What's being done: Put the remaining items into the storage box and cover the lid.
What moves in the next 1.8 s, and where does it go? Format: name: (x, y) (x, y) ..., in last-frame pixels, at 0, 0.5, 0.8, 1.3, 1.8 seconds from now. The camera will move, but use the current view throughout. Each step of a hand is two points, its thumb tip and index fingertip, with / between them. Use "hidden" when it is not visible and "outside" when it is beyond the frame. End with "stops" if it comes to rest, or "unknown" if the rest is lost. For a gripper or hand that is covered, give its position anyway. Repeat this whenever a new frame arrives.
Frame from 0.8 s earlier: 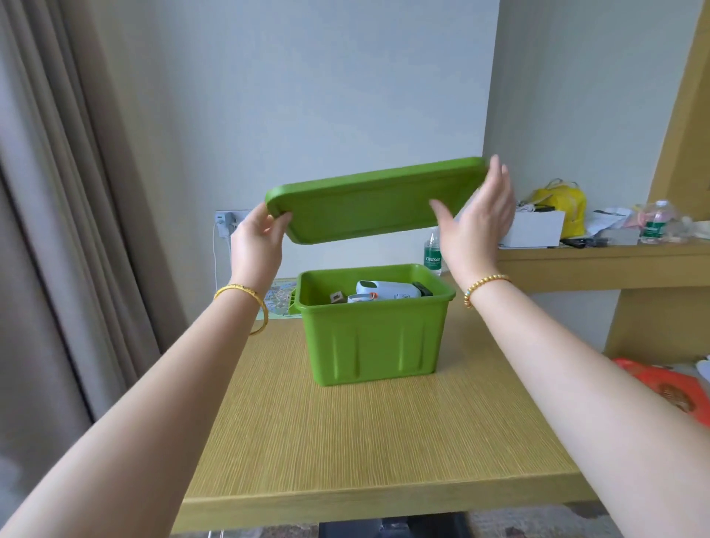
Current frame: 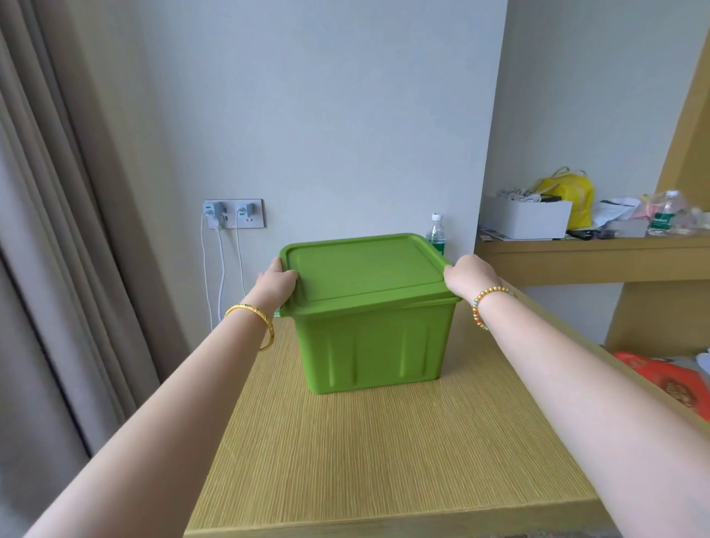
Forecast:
green plastic lid: (366, 272) (370, 281) (371, 284) (364, 262) (334, 239)
green plastic storage box: (374, 342) (374, 342) (373, 342) (360, 316) (332, 277)
left hand: (288, 276)/(287, 266) (293, 281)/(294, 284) (299, 289)/(301, 303) (296, 262)/(293, 264) (280, 245)/(266, 236)
right hand: (455, 271)/(454, 279) (461, 283)/(462, 289) (451, 286)/(449, 294) (430, 275)/(432, 278) (388, 254)/(385, 251)

